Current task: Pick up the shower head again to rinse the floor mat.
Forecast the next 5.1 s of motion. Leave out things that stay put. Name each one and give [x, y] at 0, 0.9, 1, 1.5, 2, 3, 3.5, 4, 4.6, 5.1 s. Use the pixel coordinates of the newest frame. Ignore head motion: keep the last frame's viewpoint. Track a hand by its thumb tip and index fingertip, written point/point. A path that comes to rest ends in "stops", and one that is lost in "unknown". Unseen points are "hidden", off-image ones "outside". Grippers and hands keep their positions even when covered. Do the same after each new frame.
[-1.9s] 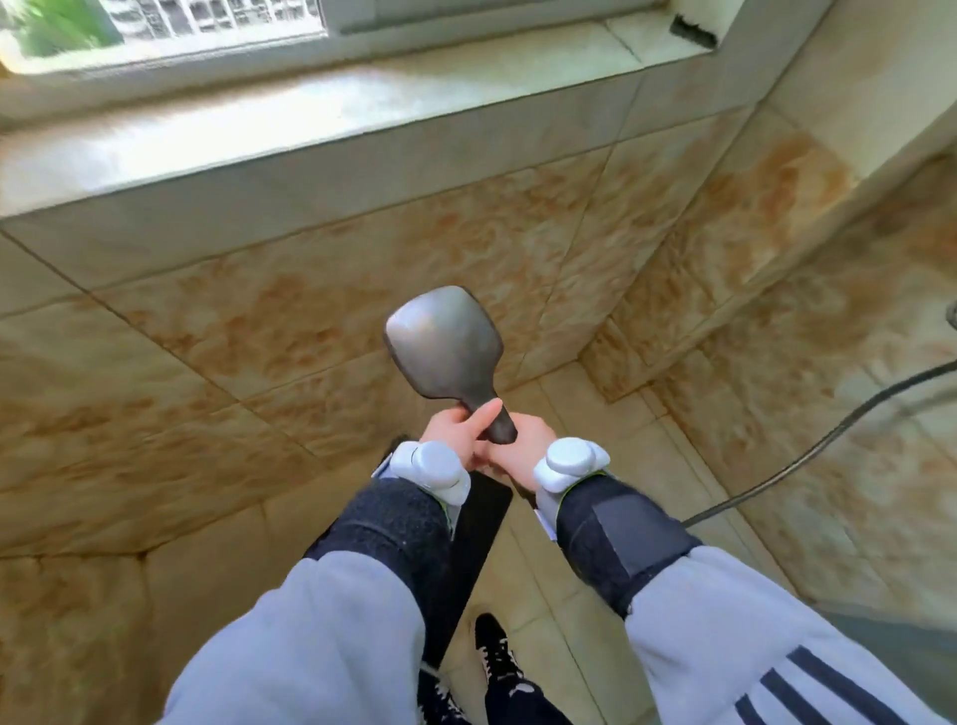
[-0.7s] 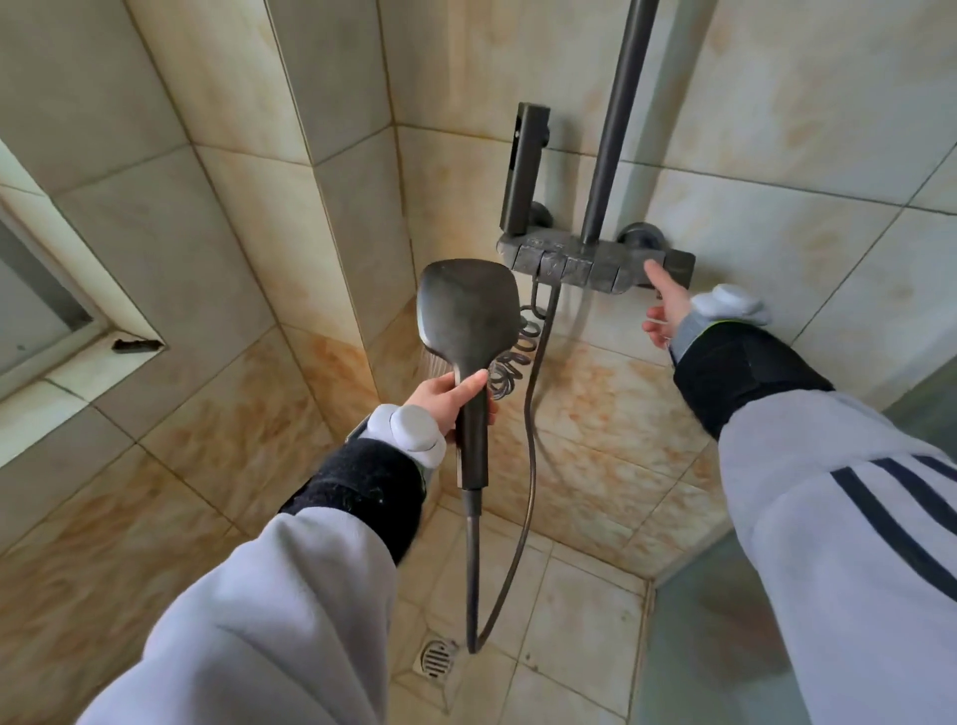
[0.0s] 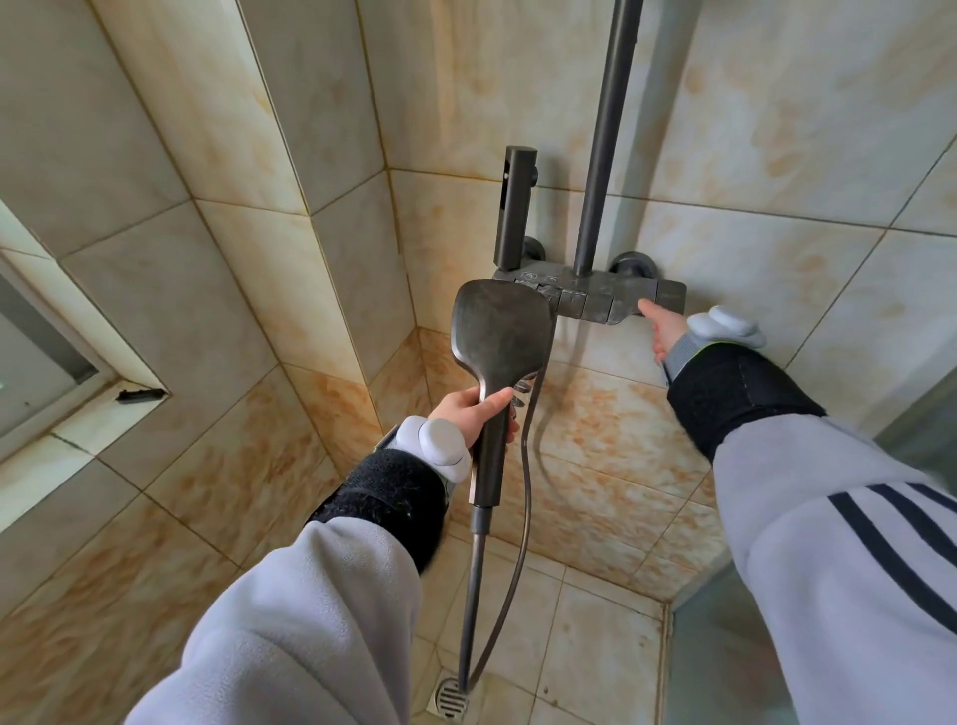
dark gray handheld shower head: [498, 366] [631, 278] [634, 261] [613, 257] [621, 269] [773, 83] outside hidden hidden hidden
left hand: [511, 392]/[512, 408] [642, 323]/[616, 345] [647, 305]/[622, 325] [620, 294]/[604, 319] [619, 311]/[607, 326] [676, 278]/[664, 273] [666, 43]/[654, 56] unknown
right hand: [640, 297]/[629, 321] [603, 295]/[617, 302] [618, 270]/[629, 288] [662, 292]/[682, 320] [636, 294]/[650, 309] [813, 11]/[817, 5] outside unknown

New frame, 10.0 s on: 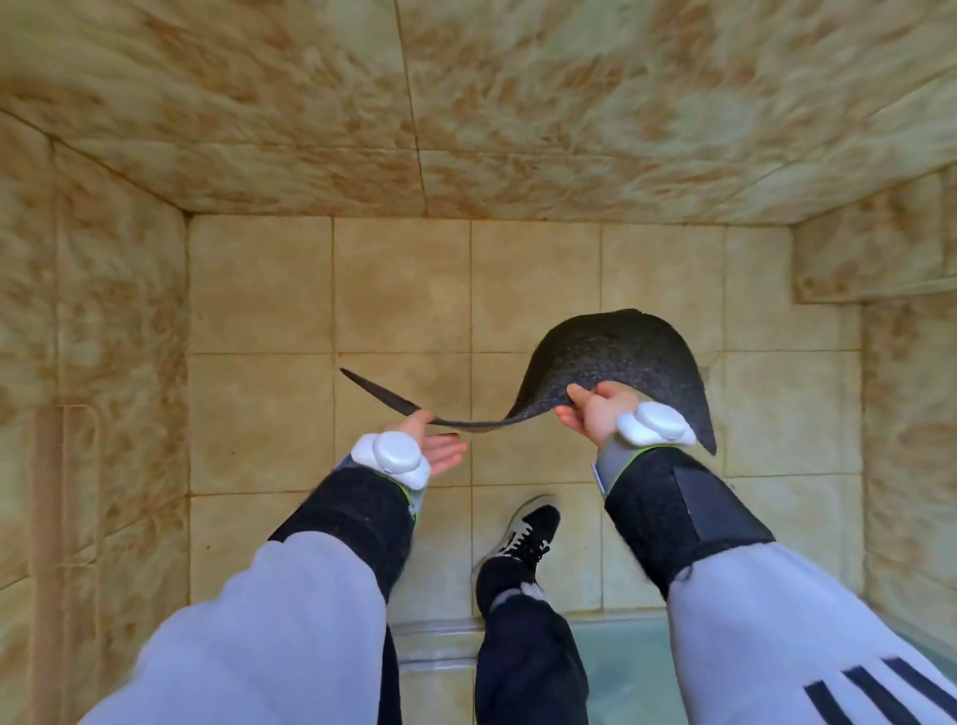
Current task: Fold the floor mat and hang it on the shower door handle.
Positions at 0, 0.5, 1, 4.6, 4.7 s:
black floor mat: [576, 363] [675, 410] [681, 428] [597, 494] [597, 495]
left hand: [443, 415]/[447, 428] [628, 414]/[589, 459] [573, 465]/[586, 474] [413, 414]/[404, 433] unknown
right hand: [571, 386]/[584, 386] [656, 425]/[683, 439] [662, 438]/[666, 440] [704, 419]/[706, 394] [703, 422]/[701, 405]

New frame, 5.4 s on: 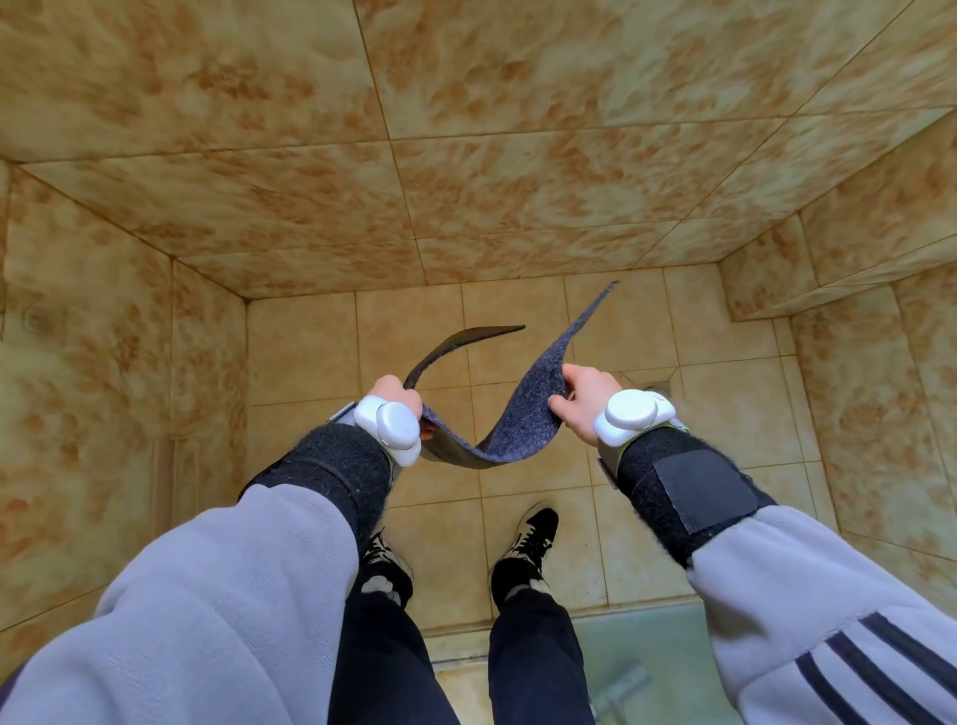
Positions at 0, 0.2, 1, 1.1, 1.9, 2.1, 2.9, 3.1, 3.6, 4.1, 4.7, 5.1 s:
black floor mat: [505, 437] [505, 446] [492, 469] [490, 474] [489, 357] [496, 336] [493, 406] [487, 397] [531, 373] [514, 390] [584, 336] [705, 262]
right hand: [551, 394]/[548, 389] [528, 394]/[516, 390] [512, 400]/[499, 396] [502, 399]/[492, 388] [489, 380]/[471, 376] [488, 374]/[473, 366] [550, 380]/[541, 377] [569, 379]/[552, 374] [614, 358]/[597, 356] [521, 343]/[505, 338] [653, 259]/[628, 245] [859, 231]/[860, 192]

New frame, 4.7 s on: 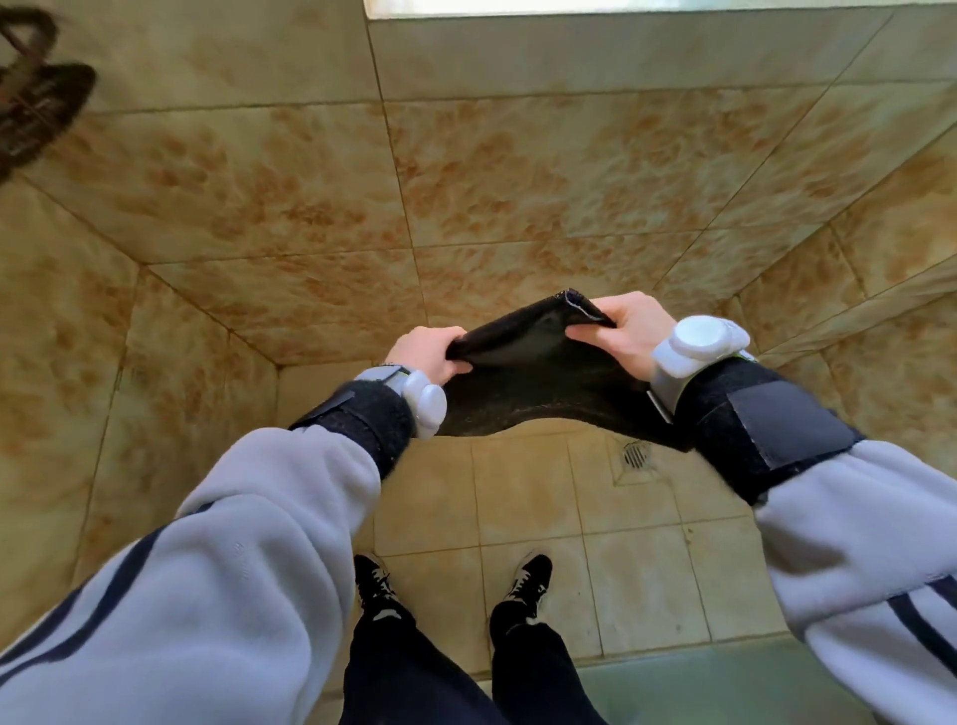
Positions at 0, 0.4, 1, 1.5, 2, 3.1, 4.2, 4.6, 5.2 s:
black floor mat: [538, 374] [599, 329] [563, 329] [598, 319] [605, 324] [640, 296] [951, 364] [929, 397] [857, 505]
left hand: [466, 364]/[470, 347] [542, 315]/[536, 316] [483, 384]/[463, 321] [441, 333]/[442, 336] [455, 342]/[443, 338] [602, 339]/[578, 343] [871, 396]/[859, 326] [879, 468]/[924, 409] [863, 465]/[882, 474]
right hand: [568, 327]/[558, 320] [668, 312]/[669, 293] [658, 276]/[648, 277] [714, 276]/[700, 271] [720, 298]/[709, 302] [670, 287]/[666, 297] outside outside outside

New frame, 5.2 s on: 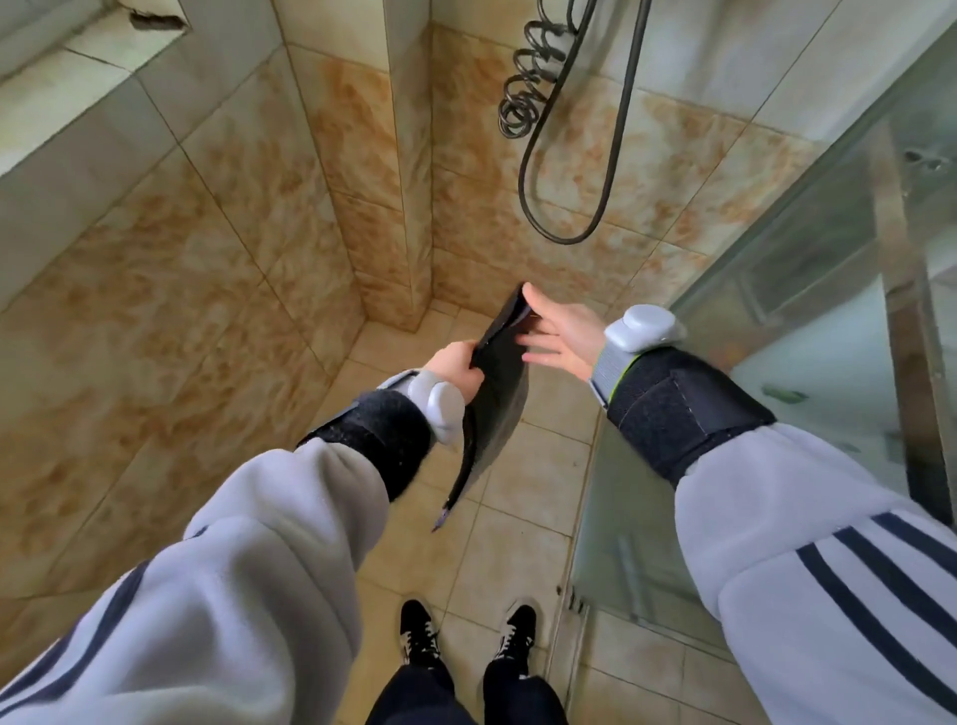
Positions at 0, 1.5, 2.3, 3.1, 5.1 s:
black floor mat: [496, 389] [843, 218] outside outside [889, 338]
left hand: [470, 371]/[486, 355] [672, 242]/[653, 258] outside [837, 282]/[809, 287] [724, 398]/[720, 390]
right hand: [515, 292]/[517, 311] outside outside outside [909, 395]/[944, 371]

